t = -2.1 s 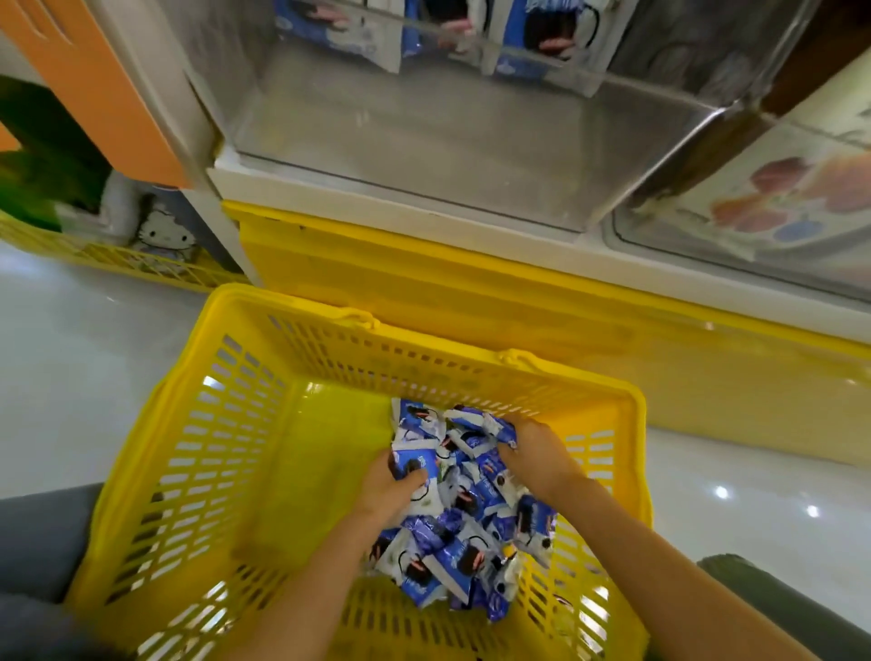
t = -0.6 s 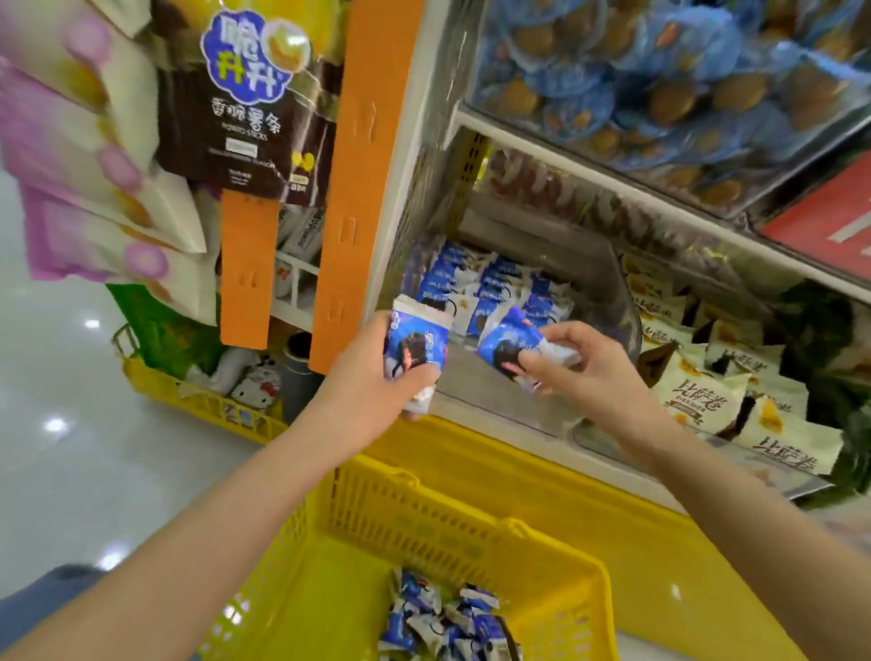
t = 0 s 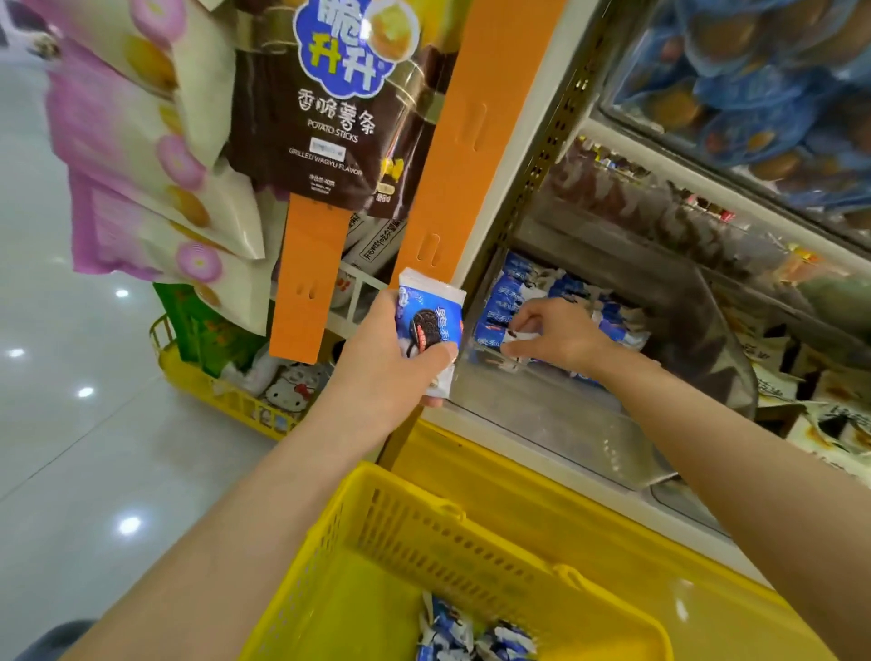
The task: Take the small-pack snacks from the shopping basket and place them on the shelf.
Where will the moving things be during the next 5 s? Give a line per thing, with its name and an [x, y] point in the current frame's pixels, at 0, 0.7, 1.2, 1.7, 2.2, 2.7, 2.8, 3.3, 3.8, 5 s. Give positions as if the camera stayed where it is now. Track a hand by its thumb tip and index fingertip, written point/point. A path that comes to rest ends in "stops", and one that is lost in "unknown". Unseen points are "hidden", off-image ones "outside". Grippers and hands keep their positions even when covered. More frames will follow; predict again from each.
small blue-white Oreo packet: [512, 343] hidden hidden hidden hidden [498, 329] stops
small blue-white Oreo packet: [429, 331] [514, 398] [571, 372] [547, 347] [518, 349] [498, 363] stops
small blue-white Oreo packet: hidden hidden hidden hidden hidden hidden hidden hidden outside [480, 629]
left hand: [455, 337]/[433, 293] [517, 410]/[507, 362] [574, 381]/[552, 364] [545, 359]/[548, 344] [529, 375]/[530, 369] [538, 398]/[552, 349] [551, 441]/[560, 394] outside outside [506, 620]/[497, 605]
right hand: [499, 346]/[509, 330] [532, 378]/[528, 376] [572, 393]/[555, 387] [551, 361]/[544, 345] [501, 350]/[496, 335] [628, 463]/[623, 415] [646, 508]/[639, 456] outside/[542, 640] outside/[531, 658] outside/[523, 645]

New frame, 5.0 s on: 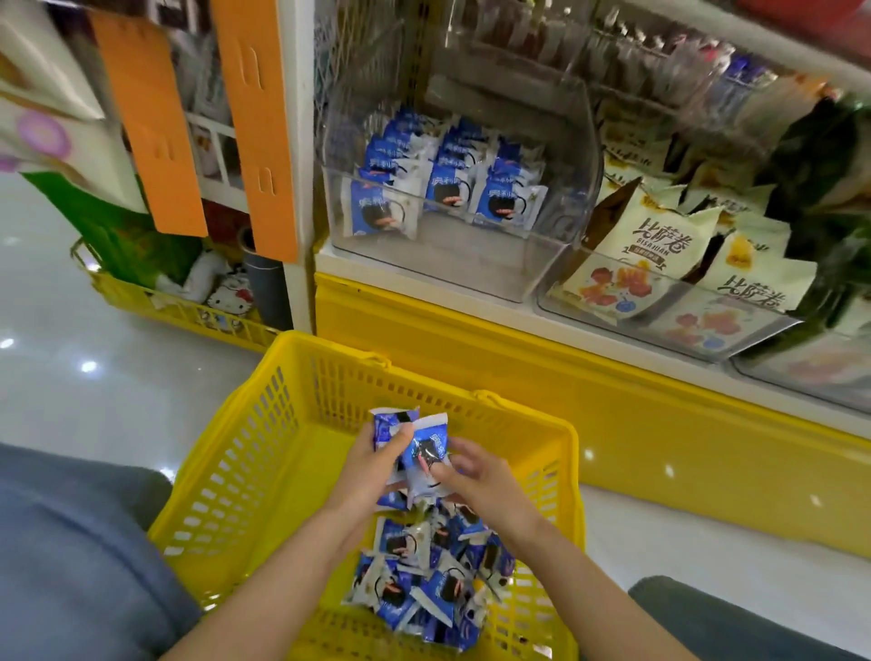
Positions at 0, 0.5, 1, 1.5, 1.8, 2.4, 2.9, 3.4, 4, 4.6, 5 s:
small blue-white Oreo packet: [427, 455] [476, 167] [401, 213] [391, 215] [384, 216] [372, 217] stops
small blue-white Oreo packet: [392, 433] [364, 284] [330, 217] [311, 198] [345, 197] [370, 212] [412, 213] [428, 223] [461, 171] [449, 201] [444, 195]
left hand: [411, 422]/[408, 416] [354, 238]/[367, 239] [303, 167]/[320, 175] [282, 142]/[296, 151] [325, 174]/[333, 153] [355, 177]/[379, 191] [394, 178]/[391, 150] [418, 207]/[408, 167] [418, 140]/[425, 113] [408, 176]/[413, 197] [407, 175]/[410, 199]
right hand: [427, 459]/[430, 440] [493, 163]/[493, 152] [389, 200]/[391, 192] [371, 171]/[372, 201] [377, 119]/[364, 125] [360, 264]/[353, 218] [390, 221]/[392, 185] [411, 230]/[407, 179] [458, 175]/[450, 149] [450, 198]/[450, 177] [449, 171]/[457, 156]

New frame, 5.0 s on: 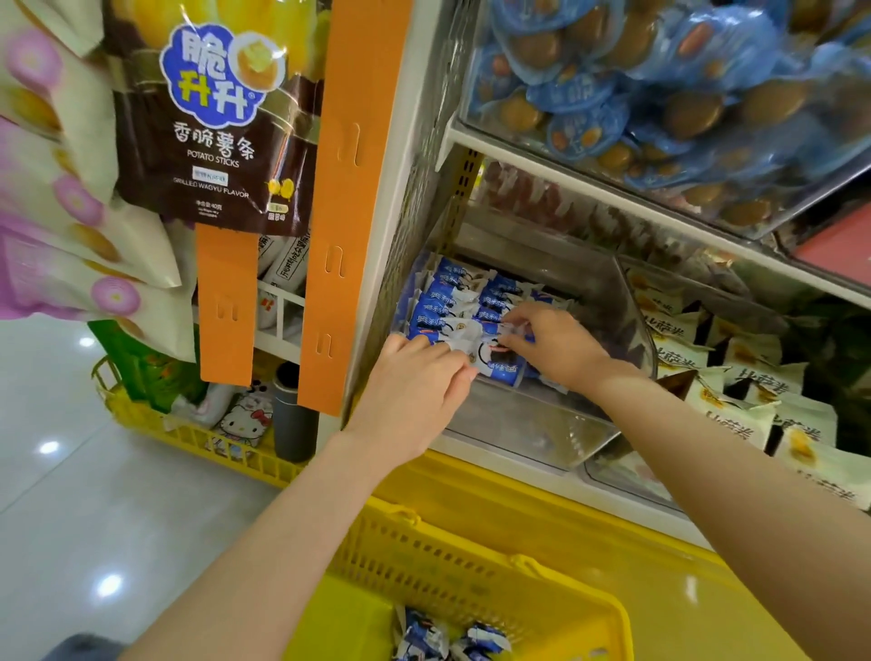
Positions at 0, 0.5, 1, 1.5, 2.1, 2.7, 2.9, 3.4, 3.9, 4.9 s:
small blue-white Oreo packet: hidden hidden hidden outside outside outside [532, 659] [552, 549] [564, 330] [516, 356]
small blue-white Oreo packet: hidden hidden hidden outside outside [462, 656] [481, 639] [494, 481] [439, 389] [465, 384]
left hand: [474, 360]/[467, 371] [495, 448]/[503, 427] outside outside outside outside/[471, 634] [529, 644]/[508, 595] [530, 534]/[504, 465] [455, 378]/[444, 362] [469, 397]/[469, 362]
right hand: [497, 334]/[502, 317] [563, 518]/[553, 482] outside outside outside [488, 660]/[502, 643] [532, 609]/[499, 610] [555, 543]/[550, 501] [565, 331]/[568, 322] [474, 348]/[480, 333]

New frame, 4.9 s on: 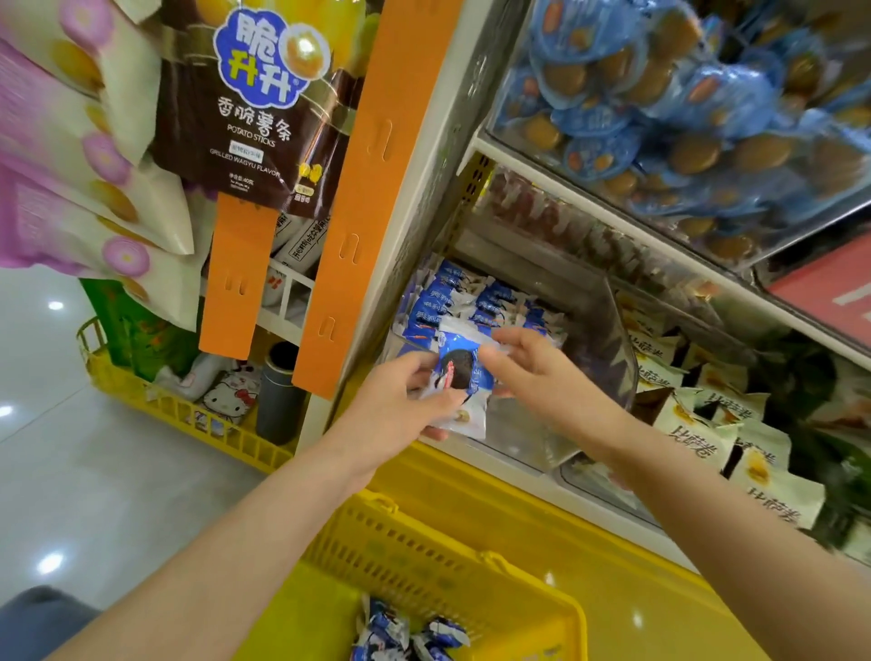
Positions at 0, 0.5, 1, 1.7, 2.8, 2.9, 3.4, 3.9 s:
small blue-white Oreo packet: [509, 358] [489, 366] stops
small blue-white Oreo packet: [461, 377] [542, 319] [477, 404] stops
small blue-white Oreo packet: hidden hidden hidden hidden outside outside outside [459, 633]
small blue-white Oreo packet: hidden hidden hidden hidden outside [396, 660] outside [420, 627]
small blue-white Oreo packet: hidden hidden hidden hidden outside outside outside [385, 627]
left hand: [465, 389]/[467, 357] [467, 340]/[477, 304] [467, 355]/[471, 354] [471, 418]/[484, 391] outside outside [390, 649]/[375, 655] [408, 608]/[405, 598]
right hand: [474, 344]/[479, 332] [543, 299]/[550, 299] [470, 385]/[460, 373] [521, 480]/[517, 440] outside/[438, 639] outside/[436, 639] outside/[426, 655] [474, 617]/[469, 617]

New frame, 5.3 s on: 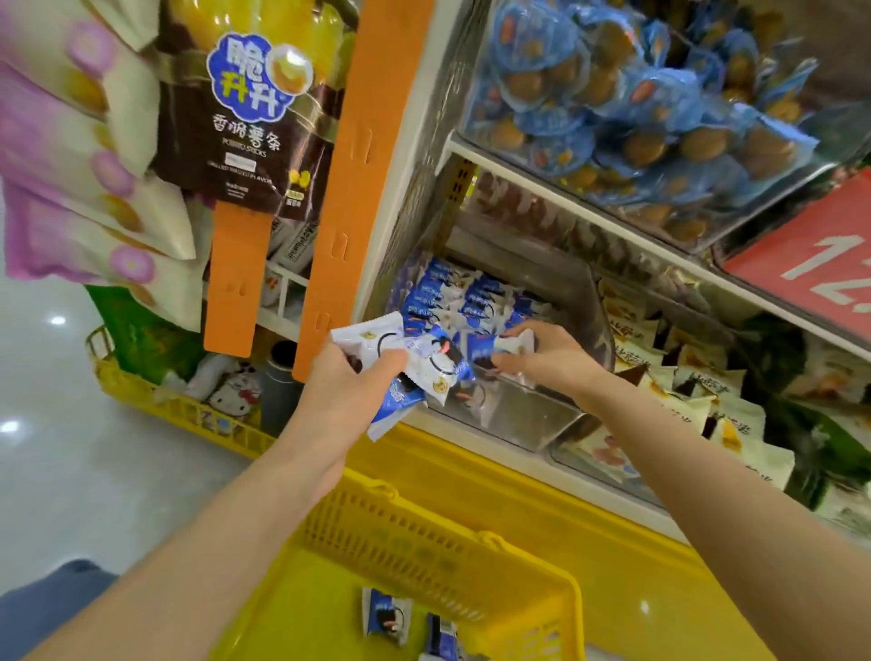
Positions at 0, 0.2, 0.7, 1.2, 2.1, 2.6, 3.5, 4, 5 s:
small blue-white Oreo packet: [498, 349] [497, 381] [477, 396] stops
small blue-white Oreo packet: [438, 363] [440, 361] [437, 362] [460, 400] [477, 397] [524, 355] [516, 357] [518, 360] [522, 367]
small blue-white Oreo packet: [381, 372] [387, 367] [387, 371] [401, 382] [426, 396] [432, 375] [444, 368] [478, 404] [571, 340]
left hand: [403, 348]/[389, 332] [405, 341]/[385, 324] [406, 341]/[383, 326] [432, 367]/[420, 342] [469, 407]/[440, 372] [451, 377]/[438, 338] [456, 356]/[438, 337] [471, 400]/[472, 372] [488, 361]/[476, 362]
right hand: [487, 354]/[499, 343] [470, 359]/[486, 366] [473, 334]/[470, 367] [455, 387]/[430, 350] [464, 427]/[472, 349] [515, 365]/[514, 317] [517, 367]/[520, 343] [479, 339]/[468, 349] [567, 341]/[567, 311]

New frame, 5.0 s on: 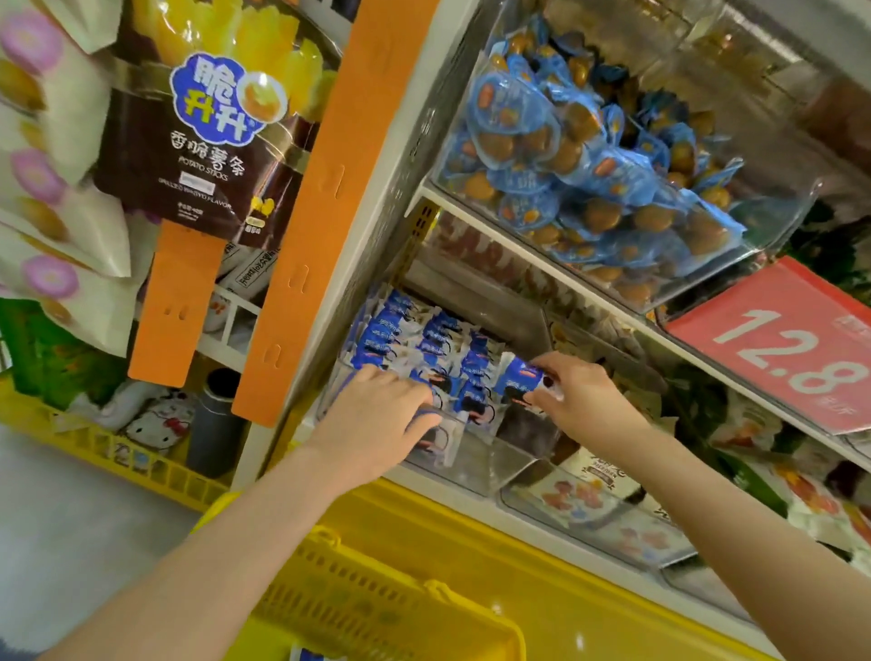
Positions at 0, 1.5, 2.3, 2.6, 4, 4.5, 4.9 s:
small blue-white Oreo packet: [525, 383] [475, 424] [475, 424] [475, 424] hidden hidden hidden
small blue-white Oreo packet: hidden hidden outside outside [511, 369] [481, 413] [478, 415]
small blue-white Oreo packet: hidden outside outside outside [429, 476] [402, 402] [411, 403]
left hand: [447, 405]/[434, 404] [418, 574]/[422, 560] outside outside [417, 457]/[407, 415] [412, 407]/[398, 372] [420, 406]/[410, 377]
right hand: [523, 386]/[524, 356] [459, 634]/[453, 611] outside outside [522, 374]/[529, 350] [478, 429]/[477, 413] [473, 414]/[468, 402]

